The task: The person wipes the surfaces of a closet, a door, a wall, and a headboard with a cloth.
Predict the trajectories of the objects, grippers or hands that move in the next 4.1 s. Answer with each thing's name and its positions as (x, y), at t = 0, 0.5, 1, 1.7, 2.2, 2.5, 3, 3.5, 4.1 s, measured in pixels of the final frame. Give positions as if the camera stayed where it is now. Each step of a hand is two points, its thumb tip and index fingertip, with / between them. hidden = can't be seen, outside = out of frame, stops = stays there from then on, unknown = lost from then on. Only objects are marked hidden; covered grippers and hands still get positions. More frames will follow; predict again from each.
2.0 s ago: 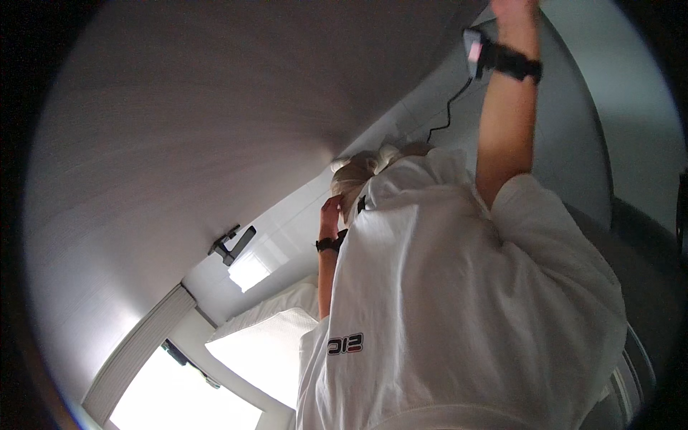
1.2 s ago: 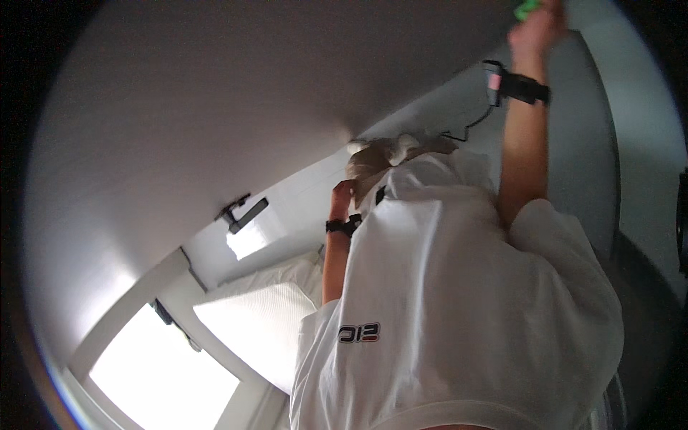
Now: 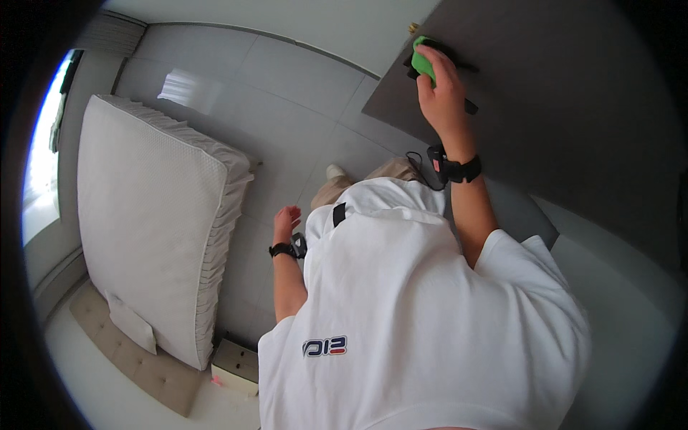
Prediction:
green cleaning cloth: (423, 61) (414, 79) (386, 104) (358, 131) (400, 182) (397, 194) (399, 211) (361, 222) (356, 206)
gray wooden door with black handles: (532, 118) (554, 124) (505, 171) (458, 189) (461, 203) (469, 231) (513, 244) (537, 242) (520, 246)
left hand: (289, 207)/(297, 206) (281, 192)/(288, 195) (265, 105)/(270, 111) (266, 42)/(263, 51) (299, 35)/(296, 42) (360, 43)/(356, 49) (429, 166)/(434, 176) (377, 200)/(389, 187) (362, 194)/(378, 180)
right hand: (434, 71)/(428, 51) (425, 84)/(417, 80) (403, 128)/(399, 126) (357, 131)/(359, 131) (396, 196)/(405, 192) (392, 205)/(406, 200) (391, 220)/(401, 216) (365, 197)/(358, 215) (357, 202)/(360, 205)

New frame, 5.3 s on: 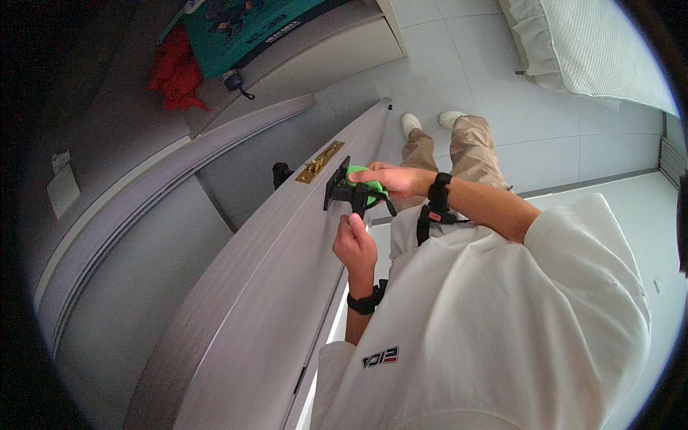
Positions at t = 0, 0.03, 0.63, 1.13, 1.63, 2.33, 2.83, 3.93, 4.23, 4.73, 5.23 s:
green cleaning cloth: (365, 183) (365, 183) (353, 175) (364, 188) (368, 182) (355, 176) (390, 191) (378, 183) (382, 189) (382, 186) (383, 194)
gray wooden door with black handles: (274, 285) (274, 285) (251, 303) (251, 311) (253, 310) (253, 306) (254, 310) (251, 304) stops
left hand: (354, 214)/(356, 225) (353, 214)/(356, 225) (346, 211)/(348, 221) (337, 212)/(343, 218) (340, 213)/(348, 221) (339, 214)/(348, 221) (338, 216)/(346, 221) stops
right hand: (351, 170)/(358, 186) (352, 175)/(360, 188) (365, 187)/(368, 171) (355, 173)/(355, 189) (350, 170)/(343, 183) (360, 191)/(362, 178) (393, 189)/(380, 184) (354, 180)/(351, 186) (352, 178)/(351, 188) (353, 169)/(359, 188) (354, 177)/(352, 188)

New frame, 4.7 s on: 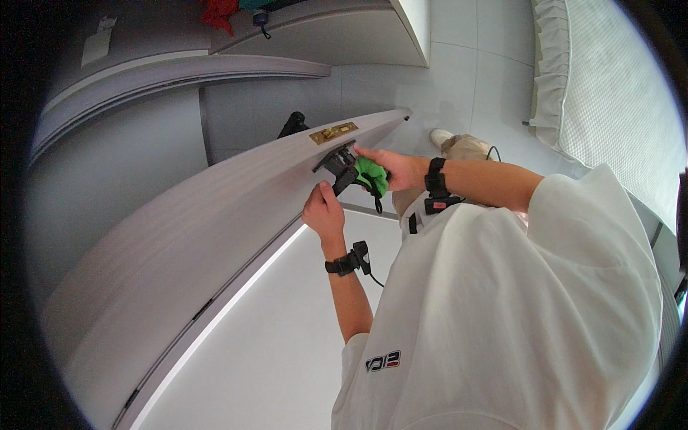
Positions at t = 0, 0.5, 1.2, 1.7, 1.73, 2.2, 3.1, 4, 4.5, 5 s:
green cleaning cloth: (371, 175) (370, 182) (369, 179) (368, 178) (368, 178) (368, 178) (368, 178) (349, 145) (353, 136) (355, 147)
gray wooden door with black handles: (224, 231) (223, 228) (223, 228) (222, 229) (223, 229) (222, 229) (222, 230) (222, 226) (223, 228) (239, 229)
left hand: (322, 183)/(328, 190) (323, 182)/(328, 188) (322, 182)/(326, 189) (322, 182)/(327, 192) (322, 182)/(327, 192) (322, 183)/(327, 192) (322, 183)/(327, 192) (322, 184)/(327, 193) (326, 191)/(330, 198) (310, 198)/(307, 197)
right hand: (354, 151)/(351, 169) (352, 158)/(346, 167) (351, 157)/(348, 167) (352, 155)/(349, 168) (352, 155)/(348, 168) (352, 154)/(347, 165) (352, 156)/(349, 167) (352, 129)/(335, 124) (363, 149)/(348, 121) (364, 152)/(347, 139)

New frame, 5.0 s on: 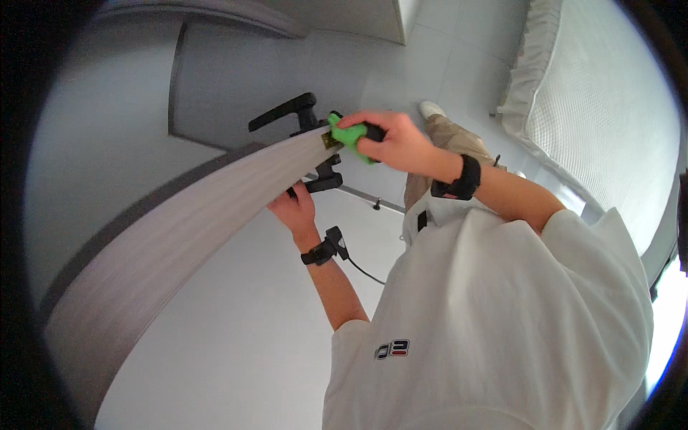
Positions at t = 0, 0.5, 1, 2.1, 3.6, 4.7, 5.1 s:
green cleaning cloth: (353, 137) (339, 65) (324, 88) (326, 170) hidden outside hidden
gray wooden door with black handles: (210, 210) (200, 233) (202, 257) (208, 212) (152, 193) stops
left hand: (291, 180)/(287, 178) (275, 182)/(269, 175) (273, 210)/(281, 209) (300, 216)/(305, 206) (300, 86)/(297, 85) (245, 86)/(248, 88) (258, 101)/(261, 104)
right hand: (362, 143)/(345, 126) (336, 60)/(329, 60) (315, 84)/(313, 87) (311, 164)/(310, 164) unknown

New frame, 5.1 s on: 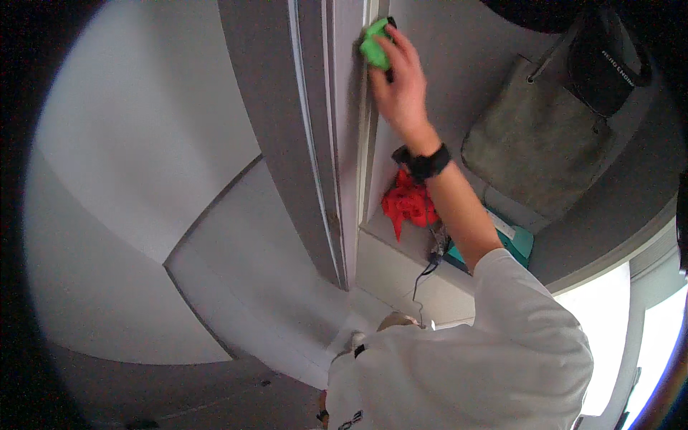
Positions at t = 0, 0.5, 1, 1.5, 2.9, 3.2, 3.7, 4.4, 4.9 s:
green cleaning cloth: (376, 45) (367, 149) (368, 193) (390, 313) (377, 102) (327, 99) (332, 68) (340, 27) (338, 134)
left hand: (329, 384)/(330, 387) (325, 367)/(326, 370) (327, 294)/(327, 297) (312, 286)/(314, 289) (172, 330)/(161, 314) (178, 331)/(168, 316) (182, 312)/(176, 300) (182, 310)/(177, 301) (161, 298)/(157, 290)
right hand: (379, 69)/(386, 40) (368, 172)/(365, 145) (371, 206)/(366, 190) (388, 314)/(386, 308) (375, 118)/(373, 96) (319, 105)/(317, 74) (319, 42)/(329, 9) (328, 26)/outside (336, 144)/(331, 126)

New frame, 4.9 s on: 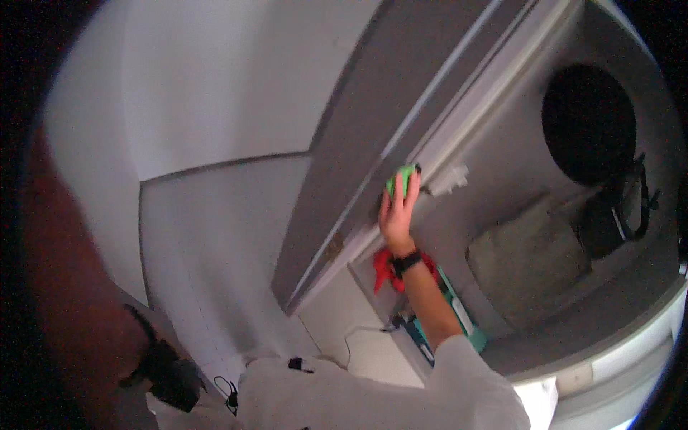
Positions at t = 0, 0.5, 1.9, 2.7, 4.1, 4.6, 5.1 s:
green cleaning cloth: (402, 181) (440, 156) (470, 116) (344, 271) outside outside outside
left hand: (156, 219)/(156, 205) (396, 113)/(383, 96) (430, 164)/(428, 121) (424, 147)/(433, 115) (406, 133)/(404, 90) (478, 341)/(477, 336) (565, 386)/(589, 347)
right hand: (392, 188)/(402, 170) (424, 171)/(435, 148) (465, 124)/(482, 104) (337, 280)/(349, 267) outside outside outside

